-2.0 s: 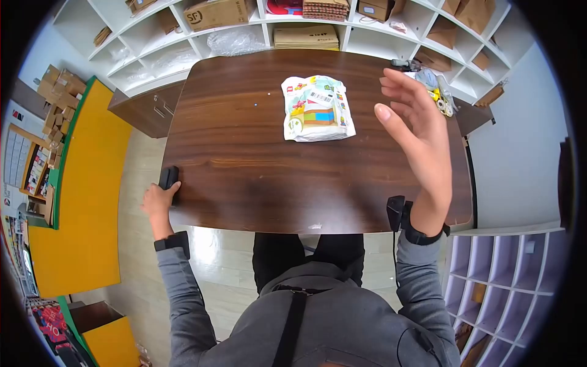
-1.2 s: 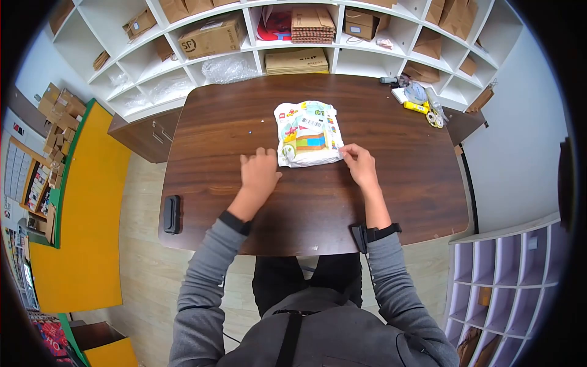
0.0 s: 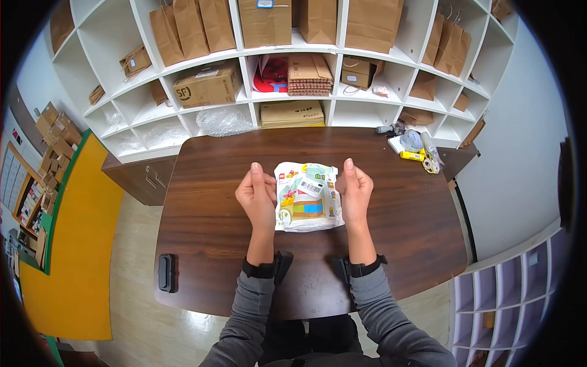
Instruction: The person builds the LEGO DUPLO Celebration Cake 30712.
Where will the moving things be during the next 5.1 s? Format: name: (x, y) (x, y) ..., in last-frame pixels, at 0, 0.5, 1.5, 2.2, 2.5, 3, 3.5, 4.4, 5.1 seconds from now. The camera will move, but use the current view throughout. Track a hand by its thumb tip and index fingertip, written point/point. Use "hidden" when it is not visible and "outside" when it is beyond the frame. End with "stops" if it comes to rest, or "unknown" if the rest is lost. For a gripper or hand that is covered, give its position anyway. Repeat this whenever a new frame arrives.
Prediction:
left hand: (257, 163)/(272, 180) (211, 193)/(234, 218) unknown
right hand: (346, 160)/(354, 186) (388, 170)/(403, 202) unknown

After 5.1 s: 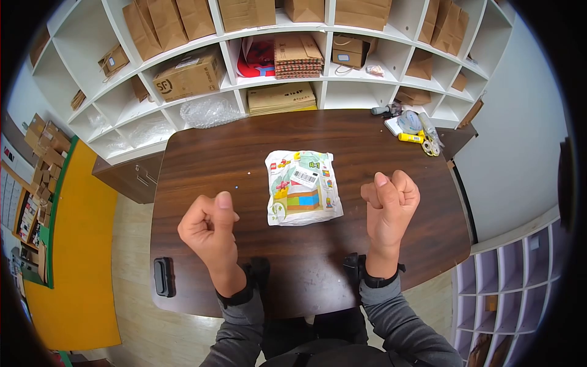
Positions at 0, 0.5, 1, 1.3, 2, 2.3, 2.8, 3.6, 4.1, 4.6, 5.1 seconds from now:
left hand: (218, 188)/(224, 219) (218, 188)/(224, 218) (230, 195)/(231, 229) (232, 200)/(232, 232) (224, 205)/(227, 236) (213, 208)/(221, 235) (207, 208)/(215, 234) (240, 191)/(232, 226) (249, 187)/(241, 215) (256, 185)/(247, 211) (264, 185)/(252, 211)
right hand: (378, 171)/(400, 201) (380, 169)/(401, 200) (374, 173)/(395, 205) (376, 174)/(397, 206) (378, 172)/(399, 206) (376, 174)/(398, 208) (371, 176)/(395, 210) (372, 168)/(394, 203) (366, 168)/(392, 202) (360, 174)/(389, 204) (356, 174)/(387, 203)

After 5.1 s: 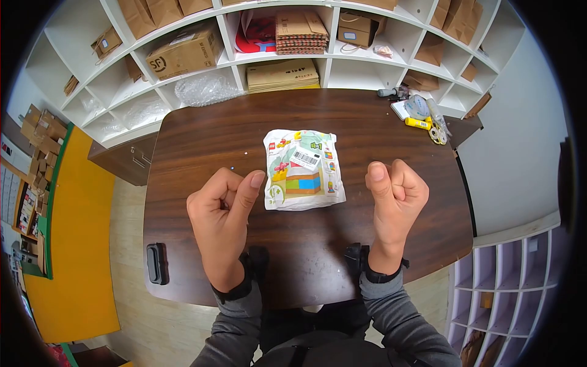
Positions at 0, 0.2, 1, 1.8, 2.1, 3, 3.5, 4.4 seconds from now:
left hand: (258, 167)/(244, 197) (259, 167)/(251, 196) (238, 160)/(254, 195) (239, 157)/(249, 189) (229, 158)/(244, 188) (242, 160)/(253, 189) (242, 161)/(248, 190) (237, 161)/(246, 190)
right hand: (367, 159)/(400, 194) (366, 159)/(399, 196) (370, 157)/(400, 196) (372, 154)/(401, 192) (378, 150)/(406, 187) (389, 150)/(395, 187) (389, 165)/(389, 162) (382, 167)/(381, 161)

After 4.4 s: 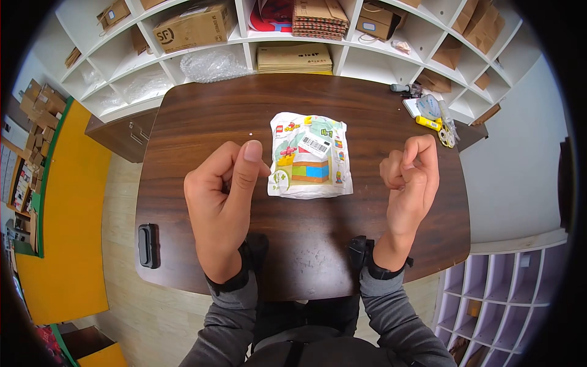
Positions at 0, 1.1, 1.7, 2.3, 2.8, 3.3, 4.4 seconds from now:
right hand: (406, 162)/(407, 156) (400, 165)/(398, 161) (397, 169)/(402, 159) (395, 169)/(392, 165) (395, 168)/(398, 163) (394, 170)/(392, 166) (393, 169)/(392, 162)

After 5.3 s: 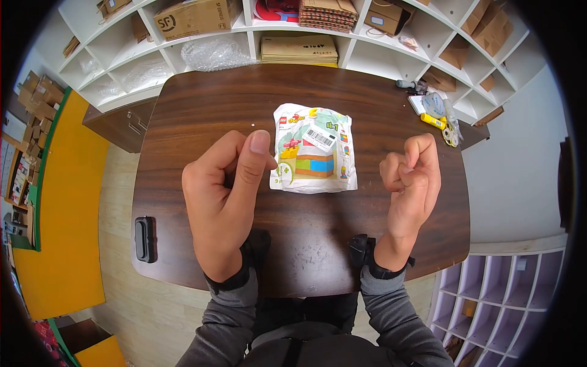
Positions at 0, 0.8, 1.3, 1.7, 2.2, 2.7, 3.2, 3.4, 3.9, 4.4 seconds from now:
white LEGO DUPLO bag: (314, 149) (314, 149) (314, 149) (314, 149) (314, 149) (338, 206) (342, 241) (344, 246) (358, 270) (360, 258)
left hand: (261, 129)/(262, 165) (260, 126)/(265, 162) (259, 131)/(260, 167) (246, 132)/(253, 152) (286, 177)/(275, 167) (289, 178)/(298, 178) (275, 199)/(287, 179) (272, 204)/(285, 186) (260, 206)/(282, 196) (240, 217)/(269, 202)
right hand: (407, 168)/(405, 162) (408, 147)/(416, 157) (387, 144)/(388, 160) (391, 130)/(378, 121) (354, 172)/(362, 156) (355, 192)/(354, 167) (360, 227)/(347, 200) (367, 231)/(357, 201) (400, 247)/(377, 211) (414, 256)/(400, 205)

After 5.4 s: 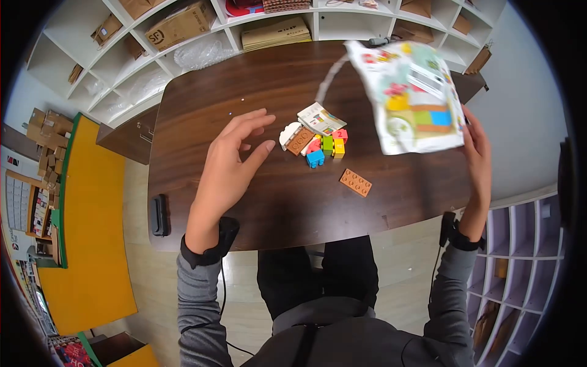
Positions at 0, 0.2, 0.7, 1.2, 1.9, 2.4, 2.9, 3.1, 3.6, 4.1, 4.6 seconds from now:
white LEGO DUPLO bag: (411, 97) (434, 136) stops
folded instruction leaflet: (321, 119) (321, 119) (321, 117) (310, 126) (308, 123) (341, 119) (317, 115) (317, 114) (324, 108) (326, 121) (345, 128)
brown 2x4 plate: (356, 183) (356, 183) (356, 180) (337, 175) (331, 181) (331, 181) (331, 181) (331, 181) (331, 181) (331, 181) (337, 182)
brown 2x4 plate: (300, 140) (300, 140) (293, 146) (287, 150) (285, 151) (286, 150) (287, 148) (286, 148) (292, 157) (290, 158) hidden
blue brick: (316, 159) (316, 159) (317, 155) (294, 178) (296, 180) (292, 190) (292, 190) (292, 190) (292, 190) (299, 183) hidden
lime green brick: (327, 144) (327, 144) (327, 144) (327, 144) (327, 144) (327, 144) (327, 144) (327, 144) (307, 166) (308, 170) (308, 174)
pink number 2 brick: (340, 135) (340, 135) (340, 135) (340, 135) (340, 135) (340, 135) (340, 135) (340, 135) (340, 135) (340, 135) (327, 169)
white scalloped icing piece: (288, 134) (286, 134) (282, 135) (262, 155) (263, 151) (264, 148) (265, 148) (264, 149) (266, 153) (268, 157) (276, 159)
coral pink flower piece: (314, 147) (314, 147) (304, 158) (296, 167) (298, 168) (299, 167) (299, 167) (298, 167) (296, 165) (303, 174) hidden
left hand: (270, 141)/(272, 116) (305, 147)/(303, 120) (332, 155)/(322, 126) (314, 176)/(298, 139) (320, 191)/(298, 137) (321, 189)/(299, 134) (319, 188)/(299, 137) (318, 188)/(298, 139) (316, 179)/(293, 130) (324, 185)/(302, 136) (324, 177)/(307, 144)
right hand: (463, 123)/(461, 105) (464, 160)/(464, 145) (362, 205)/(363, 182) (354, 179)/(349, 166) (318, 127)/(327, 136) (350, 122)/(342, 126) (322, 127)/(331, 128) (323, 124)/(332, 125) (327, 119)/(334, 122) (335, 129)/(340, 132) (353, 141)/(360, 143)

